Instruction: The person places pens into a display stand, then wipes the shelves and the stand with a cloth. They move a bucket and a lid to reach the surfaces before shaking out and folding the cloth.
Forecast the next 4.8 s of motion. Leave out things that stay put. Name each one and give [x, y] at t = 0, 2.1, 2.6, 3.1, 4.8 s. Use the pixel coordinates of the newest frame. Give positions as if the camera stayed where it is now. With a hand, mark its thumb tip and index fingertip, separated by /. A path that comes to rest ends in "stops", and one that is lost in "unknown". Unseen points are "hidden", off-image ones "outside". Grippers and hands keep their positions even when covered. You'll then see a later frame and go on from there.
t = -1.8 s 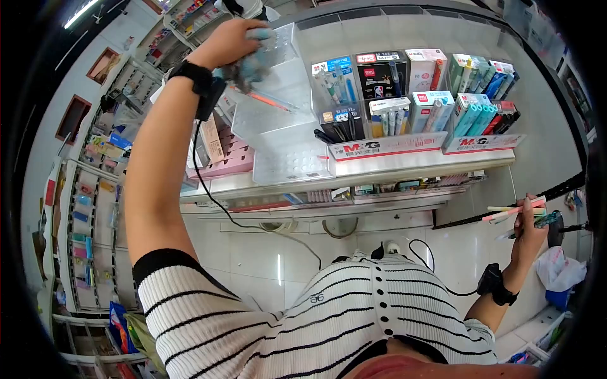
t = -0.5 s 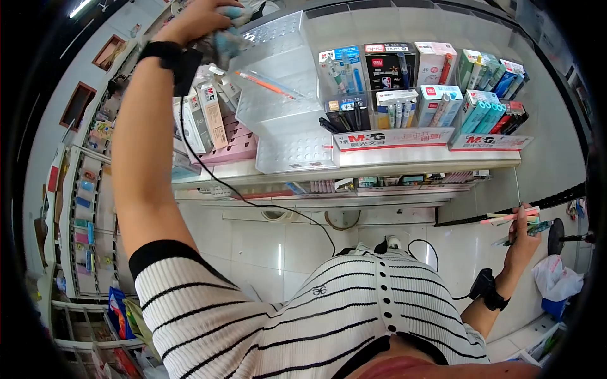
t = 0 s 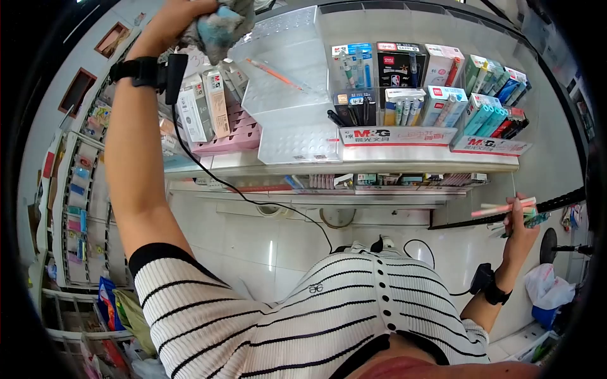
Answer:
blue-grey cleaning cloth: [220, 28] [283, 323] [284, 323] [284, 318] hidden
pink pen: [501, 208] [234, 28] [247, 25] [242, 25] [242, 25]
pale yellow pen: [499, 206] [225, 31] [243, 25] stops
light green pen: [527, 219] hidden hidden hidden [261, 21]
dark teal pen: [531, 223] [266, 2] outside outside hidden
left hand: [216, 11]/outside [280, 321]/[278, 317] [281, 321]/[279, 316] [281, 316]/[280, 311] unknown
right hand: [518, 201]/[517, 194] [217, 3]/[222, 7] [245, 5]/[250, 7] outside unknown

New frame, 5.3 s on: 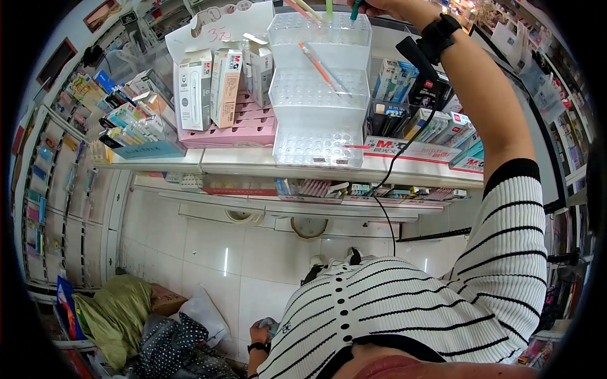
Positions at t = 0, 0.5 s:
dark teal pen: [356, 9] [354, 23]
right hand: outside/[360, 7] [349, 4]/[369, 16]

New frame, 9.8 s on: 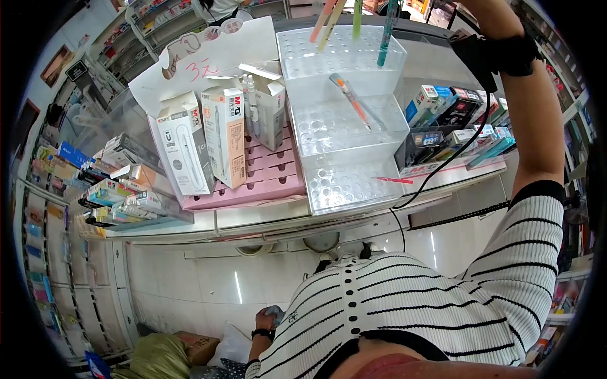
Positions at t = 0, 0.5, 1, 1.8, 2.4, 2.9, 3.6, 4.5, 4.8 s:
blue-grey cleaning cloth: hidden hidden [277, 312] [278, 313] [280, 312] [280, 311] [279, 310] [278, 308] [300, 304]
pink pen: [322, 20] [322, 20] [322, 20] [299, 34] [302, 33] [301, 36] [300, 37] [301, 25] [301, 25]

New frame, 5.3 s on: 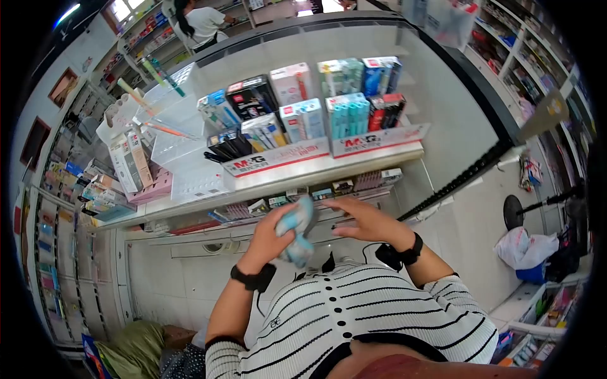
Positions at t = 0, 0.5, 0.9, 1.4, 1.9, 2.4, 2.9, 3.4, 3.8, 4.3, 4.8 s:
blue-grey cleaning cloth: [297, 230] [380, 204] [473, 110] [443, 69] [459, 88] [474, 108] [470, 106] [465, 110] [458, 108] [435, 94] [424, 81]
left hand: [291, 232]/[294, 206] [361, 238]/[357, 190] [309, 246]/[313, 229] [286, 258]/[288, 248] [285, 263]/[286, 252] [283, 267]/[285, 257] [278, 270]/[281, 261] [274, 276]/[275, 266] [273, 277]/[275, 267] [275, 278]/[277, 268] [273, 283]/[274, 274]
right hand: [336, 233]/[328, 203] [397, 208]/[406, 174] [481, 104]/[492, 76] [444, 66]/[455, 45] [455, 85]/[471, 67] [473, 101]/[483, 81] [474, 110]/[480, 82] [473, 113]/[484, 88] [466, 103]/[481, 83] [452, 82]/[465, 67] [440, 61]/[449, 47]

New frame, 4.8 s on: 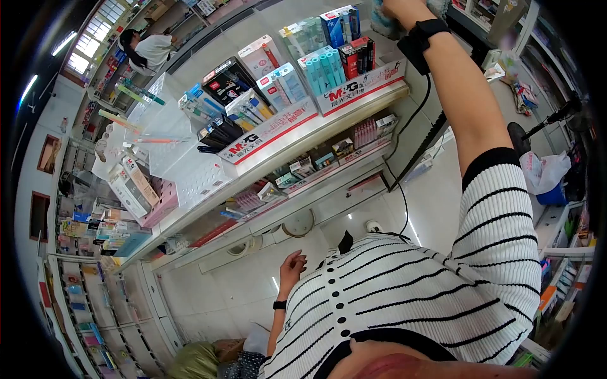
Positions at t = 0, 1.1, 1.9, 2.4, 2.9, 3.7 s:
blue-grey cleaning cloth: [384, 19] [431, 35] [371, 10] outside outside [170, 63]
left hand: [301, 261]/[300, 251] [298, 255]/[298, 246] [298, 249]/[298, 241] [301, 282]/[299, 278] [327, 312]/[324, 310] [317, 316]/[316, 315]
right hand: outside [430, 38]/[436, 8] outside outside outside [167, 56]/[169, 57]

